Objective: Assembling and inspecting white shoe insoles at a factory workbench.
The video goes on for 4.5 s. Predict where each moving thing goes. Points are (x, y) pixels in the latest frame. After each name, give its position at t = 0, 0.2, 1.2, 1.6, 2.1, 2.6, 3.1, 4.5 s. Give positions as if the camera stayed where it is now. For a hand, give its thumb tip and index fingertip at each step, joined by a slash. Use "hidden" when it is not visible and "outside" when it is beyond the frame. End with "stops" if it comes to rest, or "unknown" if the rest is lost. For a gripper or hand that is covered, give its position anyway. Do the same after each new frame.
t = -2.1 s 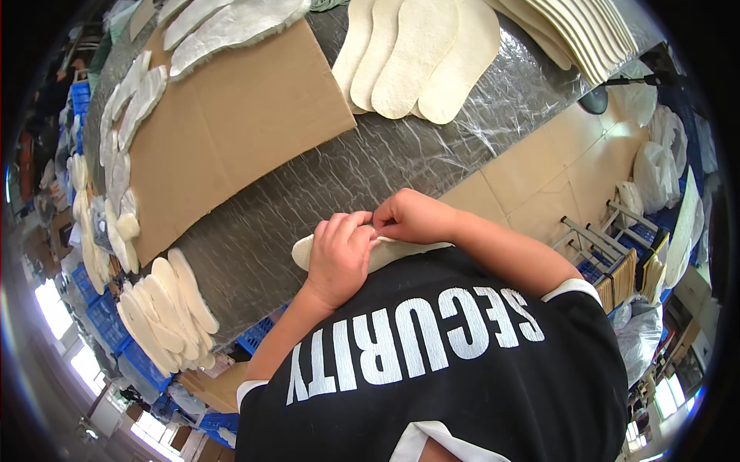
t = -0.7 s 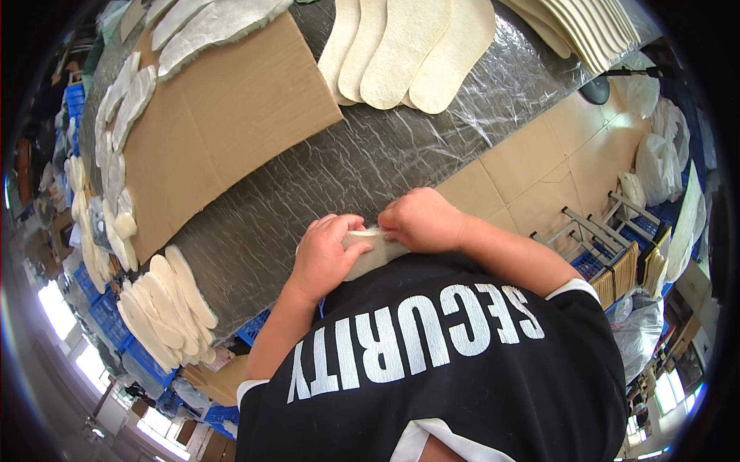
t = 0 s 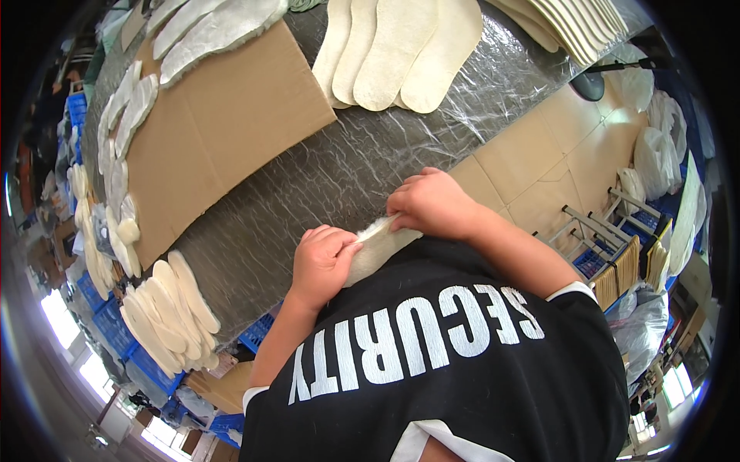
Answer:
cream felt insole with fur lining: (372, 246) (381, 241) (421, 216) (423, 247) (417, 260) (399, 258) (391, 255) (225, 235)
left hand: (357, 246)/(355, 243) (376, 245)/(368, 232) (387, 214)/(396, 203) (394, 248)/(398, 246) (392, 249)/(391, 247) (386, 271)/(382, 248) (379, 264)/(380, 252) (202, 327)/(195, 323)
right hand: (394, 235)/(396, 219) (397, 230)/(401, 218) (403, 204)/(365, 184) (401, 226)/(404, 233) (405, 251)/(405, 251) (424, 267)/(410, 261) (425, 268)/(411, 260) (415, 158)/(408, 149)

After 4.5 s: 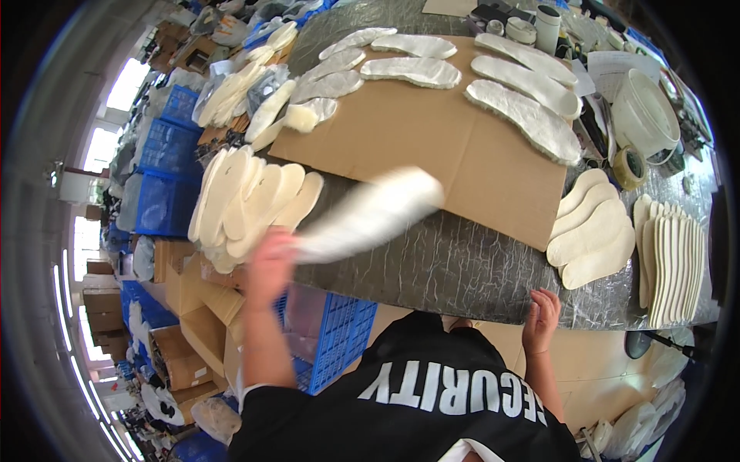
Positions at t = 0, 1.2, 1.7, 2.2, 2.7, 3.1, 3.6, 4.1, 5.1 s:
cream felt insole with fur lining: (364, 217) (294, 215) stops
white fur insole layer: (312, 113) (306, 115) (320, 253) (449, 269) (476, 281) (486, 282) (542, 283) stops
cream felt insole marked 6: (587, 232) (587, 232) (587, 232) (587, 232) (587, 232) (587, 232) (585, 223) (621, 221) (513, 298)
left hand: (294, 256)/(294, 248) (286, 128)/(297, 126) (310, 259)/(311, 250) (374, 244)/(394, 250) (403, 278)/(411, 274) (400, 271)/(402, 269) (400, 263)/(409, 258) (541, 269)/(545, 260) (446, 320)/(456, 282)
right hand: (529, 302)/(529, 294) (476, 261)/(473, 258) (414, 241)/(395, 242) (508, 288)/(511, 278) (520, 293)/(521, 289) (538, 296)/(538, 291) (538, 259)/(545, 247) (638, 232)/(636, 232) (504, 323)/(509, 305)

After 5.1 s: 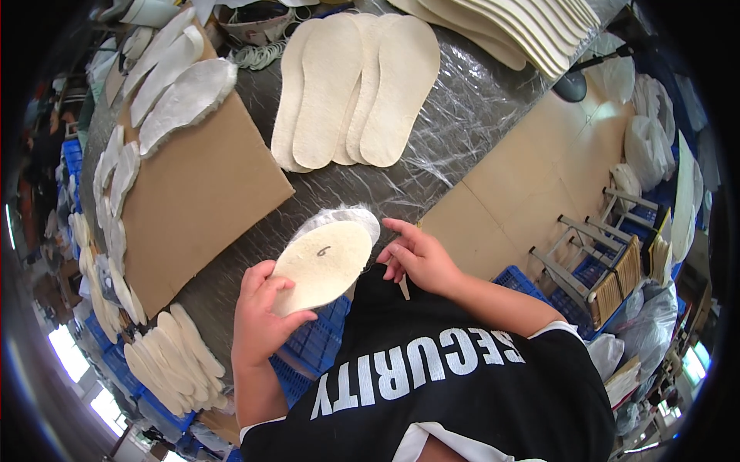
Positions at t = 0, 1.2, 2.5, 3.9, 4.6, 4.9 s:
white fur insole layer: (345, 216) (345, 216) (292, 238) (300, 240) (274, 252) (280, 257)
cream felt insole marked 6: (323, 266) (338, 242) (296, 258) (297, 256) (268, 264) (278, 268)
left hand: (316, 322)/(287, 288) (319, 294)/(300, 262) (283, 285)/(274, 282) (285, 269)/(280, 270) (269, 279)/(273, 272) (286, 270)/(293, 268)
right hand: (391, 248)/(382, 224) (387, 245)/(373, 223) (365, 282)/(328, 221) (341, 231)/(340, 223) (315, 281)/(280, 248) (306, 261)/(304, 252)

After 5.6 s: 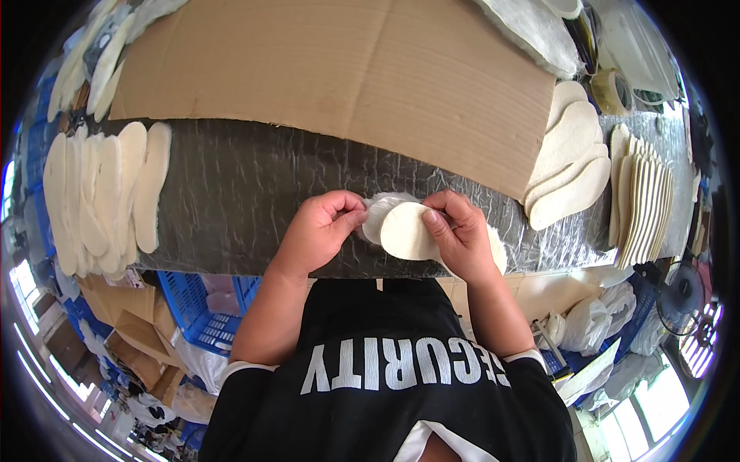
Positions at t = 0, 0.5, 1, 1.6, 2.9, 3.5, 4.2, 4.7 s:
white fur insole layer: (382, 210) (385, 204) (391, 201) (392, 201) (404, 209) (405, 219) (446, 213) (459, 218)
cream felt insole marked 6: (428, 234) (422, 233) (423, 231) (422, 232) (417, 231) (407, 243) (425, 240) (427, 239)
left hand: (361, 214)/(363, 216) (369, 214)/(371, 224) (368, 217)/(369, 225) (363, 215)/(363, 220) (349, 236)/(344, 228) (337, 246)/(331, 236) (402, 229)/(401, 217) (402, 228)/(403, 219)
right hand: (419, 215)/(422, 213) (412, 219)/(413, 209) (411, 218)/(414, 206) (411, 221)/(416, 206) (408, 231)/(415, 199) (410, 237)/(416, 217) (423, 275)/(441, 245) (423, 272)/(436, 251)

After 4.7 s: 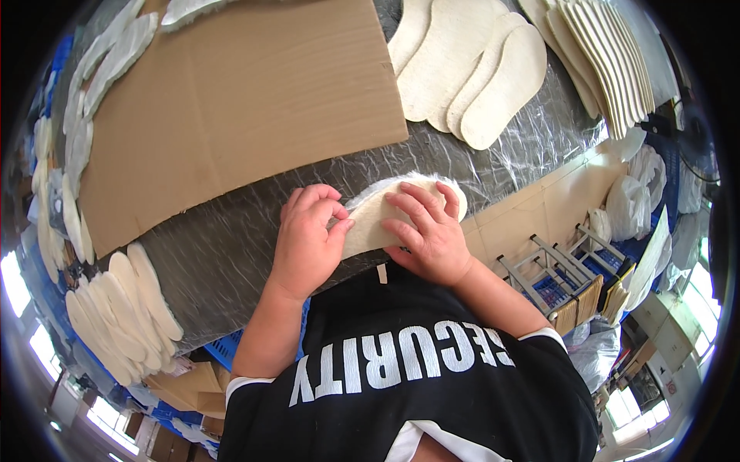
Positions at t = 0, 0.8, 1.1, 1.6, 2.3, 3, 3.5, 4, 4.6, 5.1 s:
white fur insole layer: (372, 191) (379, 240) (371, 250) (376, 247) (369, 264) (379, 253) (409, 241) (428, 237) (428, 243) (418, 242)
cream felt insole marked 6: (375, 219) (373, 216) (377, 220) (380, 224) (369, 263) (387, 247) (418, 236) (437, 236) (439, 239) (428, 239)
left hand: (344, 223)/(338, 216) (326, 218)/(328, 221) (329, 220)/(333, 224) (325, 220)/(329, 225) (365, 245)/(361, 246) (332, 262)/(340, 250) (407, 260)/(405, 229) (416, 242)/(422, 233) (416, 245)/(421, 236) (409, 251)/(412, 240)
right hand: (394, 251)/(389, 226) (377, 260)/(373, 259) (370, 250)/(363, 251) (378, 249)/(367, 244) (393, 264)/(393, 243) (408, 253)/(413, 224) (429, 244)/(433, 227) (429, 246)/(435, 230) (440, 242)/(440, 232) (424, 257)/(429, 238)

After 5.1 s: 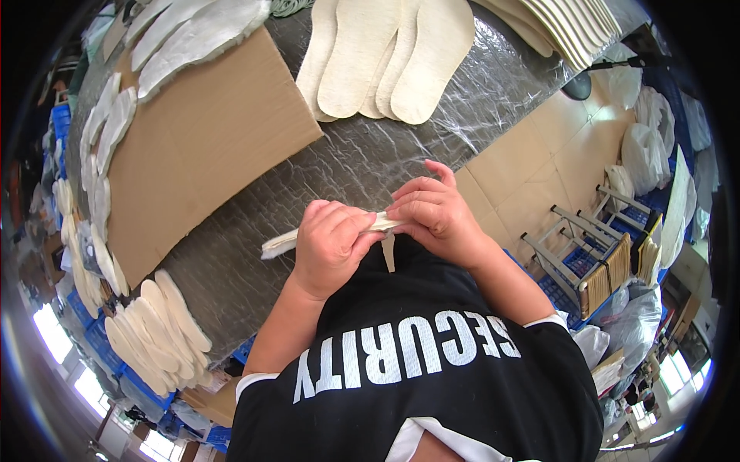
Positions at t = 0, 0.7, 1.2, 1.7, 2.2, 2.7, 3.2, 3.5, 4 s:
white fur insole layer: (379, 225) (350, 163) (341, 177) (345, 203) (339, 203) (376, 157) (376, 157) (353, 167) (381, 171)
cream felt insole marked 6: (377, 218) (359, 195) (352, 202) (354, 218) (350, 218) (358, 202) (358, 202) (359, 199) (384, 209)
left hand: (376, 236)/(372, 224) (360, 225)/(332, 183) (331, 240)/(309, 216) (347, 219)/(332, 201) (313, 250)/(300, 229) (370, 260)/(328, 219) (365, 246)/(332, 209) (350, 246)/(315, 215) (377, 185)/(372, 173)
right hand: (393, 239)/(390, 219) (413, 203)/(423, 164) (381, 201)/(375, 156) (356, 206)/(351, 192) (358, 200)/(343, 184) (350, 257)/(319, 194) (365, 212)/(356, 142) (395, 176)/(392, 130) (398, 178)/(389, 163)

